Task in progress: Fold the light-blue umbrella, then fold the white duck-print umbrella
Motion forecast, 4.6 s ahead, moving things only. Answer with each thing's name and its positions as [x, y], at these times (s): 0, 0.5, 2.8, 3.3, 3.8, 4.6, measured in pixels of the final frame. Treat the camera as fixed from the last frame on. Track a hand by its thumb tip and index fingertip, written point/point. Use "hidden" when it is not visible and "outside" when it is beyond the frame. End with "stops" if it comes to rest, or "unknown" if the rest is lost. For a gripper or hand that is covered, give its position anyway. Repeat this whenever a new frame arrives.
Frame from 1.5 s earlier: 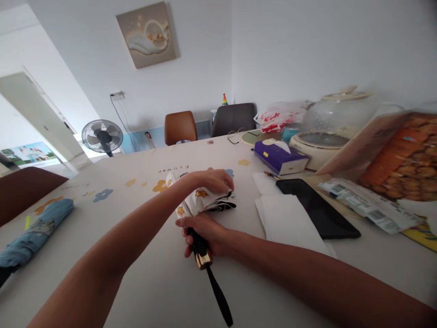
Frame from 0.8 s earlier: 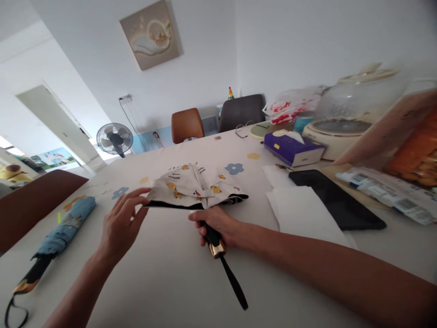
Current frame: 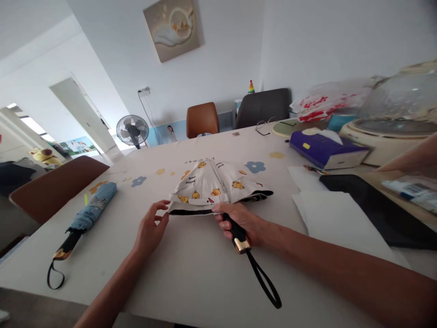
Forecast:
white duck-print umbrella: [218, 193] [219, 192] [270, 164] [270, 168] [252, 169] [254, 185]
left hand: [168, 213]/[167, 210] [194, 163]/[195, 163] [231, 177]/[234, 179] [193, 165]/[193, 157] [194, 162]/[202, 152] [231, 142]/[219, 137]

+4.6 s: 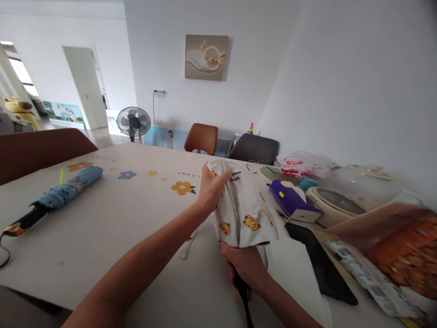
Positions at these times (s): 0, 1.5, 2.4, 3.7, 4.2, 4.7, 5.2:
white duck-print umbrella: [239, 214] [213, 217] [218, 224] [209, 211] [210, 211] [212, 209] [221, 198]
left hand: [232, 173]/[222, 165] [203, 179]/[200, 175] [233, 215]/[237, 219] [178, 193]/[181, 193] [187, 211]/[191, 204] [161, 203]/[178, 198] [178, 200]/[185, 191]
right hand: [220, 246]/[233, 269] [199, 228]/[202, 235] [203, 228]/[207, 235] [212, 211]/[209, 232] [214, 210]/[210, 231] [212, 213]/[211, 232] [216, 215]/[220, 231]

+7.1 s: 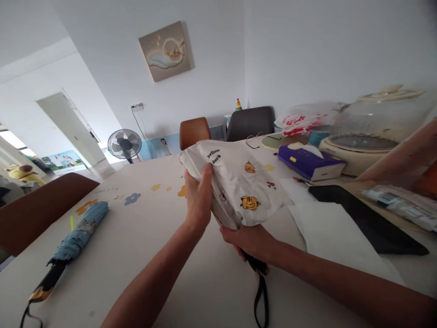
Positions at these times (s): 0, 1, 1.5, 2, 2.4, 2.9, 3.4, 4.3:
white duck-print umbrella: [234, 190] [217, 200] [218, 215] [226, 217] [225, 219] [223, 211] [215, 215] [216, 213]
right hand: [221, 232]/[235, 243] [218, 246]/[208, 238] [210, 234]/[211, 238] [211, 235]/[215, 241] [212, 237]/[216, 238] [213, 238]/[216, 234] [220, 210]/[220, 241] [215, 236]/[223, 240]

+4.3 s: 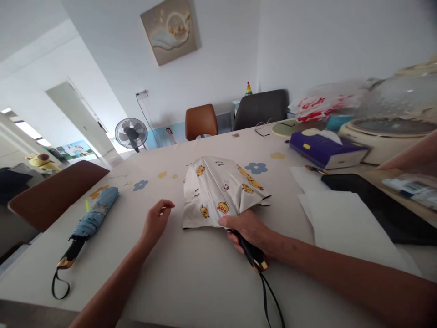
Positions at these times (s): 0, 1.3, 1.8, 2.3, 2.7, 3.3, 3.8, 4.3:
white duck-print umbrella: [223, 199] [221, 197] [243, 180] [235, 185] [232, 182] [233, 182] [227, 199] [228, 205]
left hand: [170, 206]/[174, 206] [183, 183]/[183, 189] [235, 187]/[224, 171] [223, 163]/[222, 162] [214, 160]/[215, 156] [212, 160]/[215, 159] [205, 163]/[205, 156] [247, 182]/[257, 187]
right hand: [221, 220]/[228, 225] [219, 213]/[227, 219] [225, 205]/[234, 214] [230, 221]/[236, 223] [221, 218]/[223, 218] [221, 219]/[225, 218] [215, 221]/[218, 225] [216, 224]/[221, 226]

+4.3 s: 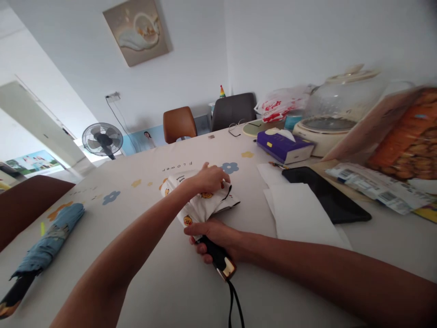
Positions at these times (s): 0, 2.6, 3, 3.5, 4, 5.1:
white duck-print umbrella: [199, 208] [195, 197] [198, 196] [199, 194] [218, 175] [200, 188]
right hand: [186, 230]/[192, 231] [193, 217]/[200, 226] [194, 213]/[200, 224] [199, 209]/[204, 220] [198, 206]/[205, 216] [188, 224]/[184, 216]

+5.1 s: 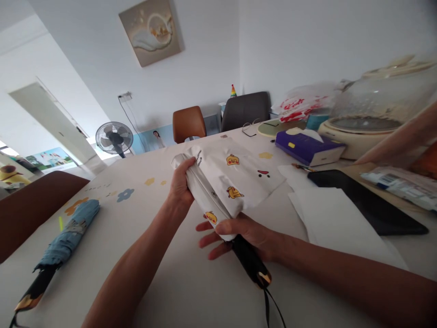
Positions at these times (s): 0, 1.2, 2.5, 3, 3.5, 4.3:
white duck-print umbrella: [224, 190] [229, 206] [220, 202] [220, 196] [213, 202] [210, 207]
left hand: [195, 158]/[198, 157] [246, 182]/[258, 187] [172, 214]/[172, 222] [167, 214]/[172, 219] [175, 195]/[177, 188] [170, 196]/[173, 204]
right hand: [216, 229]/[207, 219] [214, 230]/[218, 228] [219, 201]/[220, 220] [219, 212]/[227, 220] [219, 224]/[228, 233] [218, 223]/[228, 231]

